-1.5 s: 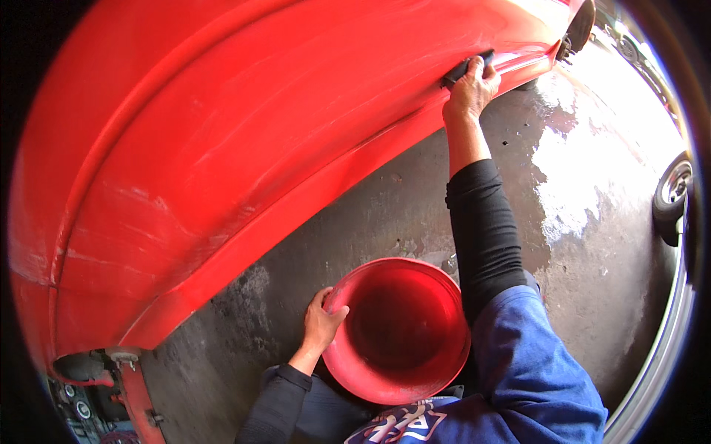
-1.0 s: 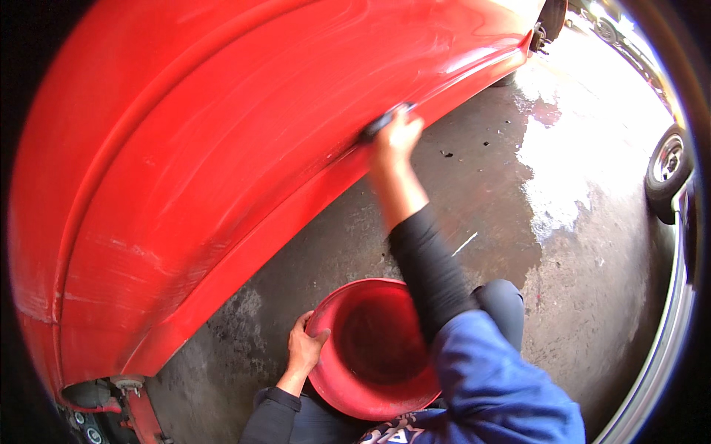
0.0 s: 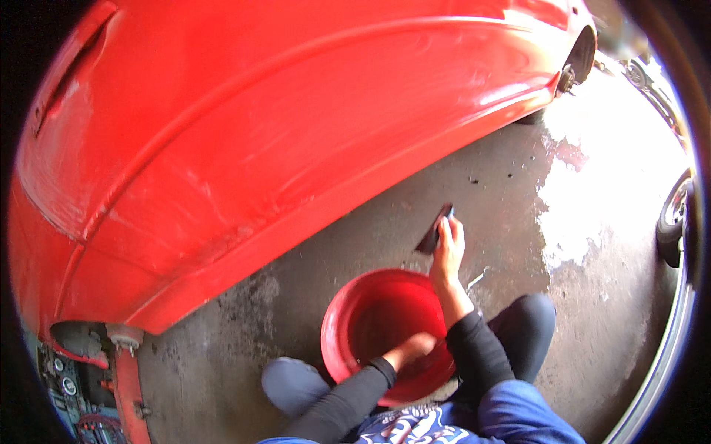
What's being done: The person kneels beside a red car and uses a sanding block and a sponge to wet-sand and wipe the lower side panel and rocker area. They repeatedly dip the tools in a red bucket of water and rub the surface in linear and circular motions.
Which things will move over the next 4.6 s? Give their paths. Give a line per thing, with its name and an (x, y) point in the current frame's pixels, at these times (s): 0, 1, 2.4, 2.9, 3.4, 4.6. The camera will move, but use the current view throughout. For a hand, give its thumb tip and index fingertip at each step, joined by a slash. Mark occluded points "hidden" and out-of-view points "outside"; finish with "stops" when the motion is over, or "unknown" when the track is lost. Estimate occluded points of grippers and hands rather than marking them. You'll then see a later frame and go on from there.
sanding block wrapped in dark sandpaper: (438, 229) (426, 240) (418, 241) (422, 237) (421, 237) (430, 238)
left hand: (438, 333)/(441, 337) (433, 98)/(454, 65) (465, 110)/(488, 91) (306, 204)/(335, 181) (403, 134)/(436, 104) (295, 155)/(301, 101)
right hand: (443, 222)/(441, 217) (436, 231)/(430, 229) (426, 231)/(423, 226) (430, 226)/(426, 222) (430, 227)/(425, 222) (437, 228)/(433, 225)

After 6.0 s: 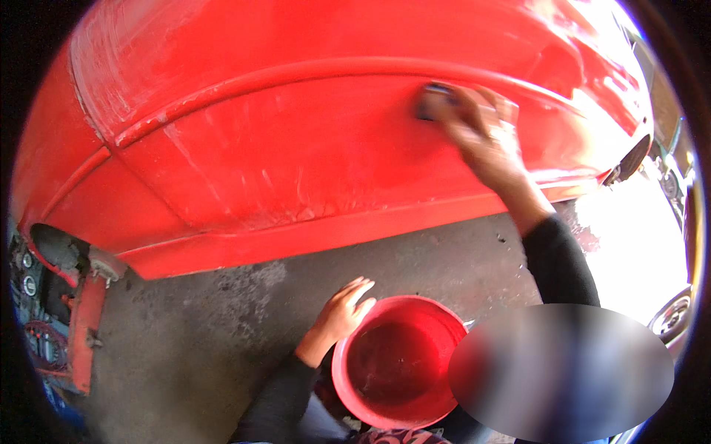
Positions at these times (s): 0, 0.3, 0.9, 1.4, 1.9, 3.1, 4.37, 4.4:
sanding block wrapped in dark sandpaper: (438, 103) (296, 120) (187, 136) (226, 119) (237, 117) (270, 158) (447, 145) (478, 145)
left hand: (372, 301)/(369, 283) (373, 296)/(368, 275) (383, 294)/(378, 267) (378, 298)/(370, 268) (371, 296)/(360, 263) (370, 293)/(359, 262) (365, 312)/(360, 282) (361, 313)/(356, 282)
right hand: (442, 122)/(419, 96) (318, 157)/(302, 141) (222, 164)/(196, 144) (262, 139)/(221, 120) (272, 143)/(234, 120) (306, 189)/(275, 173) (419, 168)/(414, 144) (459, 152)/(462, 125)

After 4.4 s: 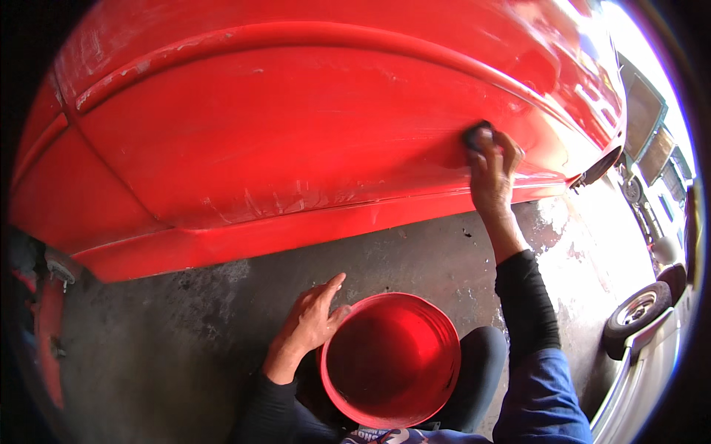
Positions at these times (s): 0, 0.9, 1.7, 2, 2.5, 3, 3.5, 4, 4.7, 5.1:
sanding block wrapped in dark sandpaper: (479, 138) (151, 201) (202, 175) (239, 64) (220, 67) (122, 108) (126, 111) (204, 175) (205, 139) (180, 140)
left hand: (348, 307)/(340, 273) (348, 285)/(336, 250) (345, 284)/(327, 250) (338, 287)/(320, 252) (337, 286)/(320, 251) (354, 292)/(342, 258) (353, 291)/(340, 254) (337, 286)/(321, 252) (324, 293)/(302, 255) (312, 286)/(285, 249)
right hand: (459, 143)/(466, 116) (154, 199)/(131, 181) (225, 184)/(186, 168) (271, 84)/(215, 56) (260, 92)/(209, 66) (157, 130)/(121, 113) (161, 130)/(119, 113) (237, 176)/(195, 164) (222, 164)/(177, 142) (210, 161)/(176, 145)

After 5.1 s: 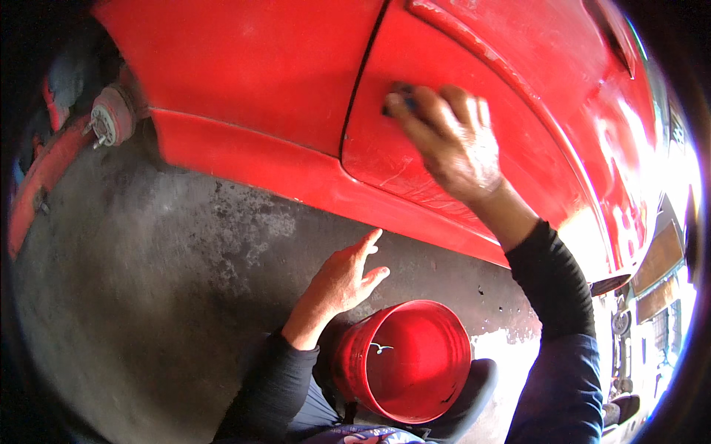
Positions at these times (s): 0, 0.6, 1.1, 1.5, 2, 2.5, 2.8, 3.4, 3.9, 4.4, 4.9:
sanding block wrapped in dark sandpaper: (400, 101) (375, 103) (432, 180) (364, 133) (545, 237) (548, 204) (483, 145) (471, 152) (530, 164) (564, 219) (566, 210)
left hand: (386, 272)/(378, 232) (393, 279)/(387, 239) (374, 279)/(369, 239) (393, 296)/(395, 265) (385, 297)/(389, 262) (390, 298)/(392, 265) (391, 295)/(393, 262) (388, 293)/(389, 261) (398, 295)/(402, 262) (392, 292)/(393, 257) (383, 287)/(385, 253)
right hand: (412, 134)/(396, 102) (388, 129)/(364, 92) (443, 208)/(430, 186) (368, 179)/(361, 161) (540, 237)/(552, 233) (536, 203)/(555, 195) (470, 162)/(490, 143) (460, 169)/(484, 146) (508, 170)/(533, 158) (572, 214)/(579, 216) (564, 204)/(580, 197)

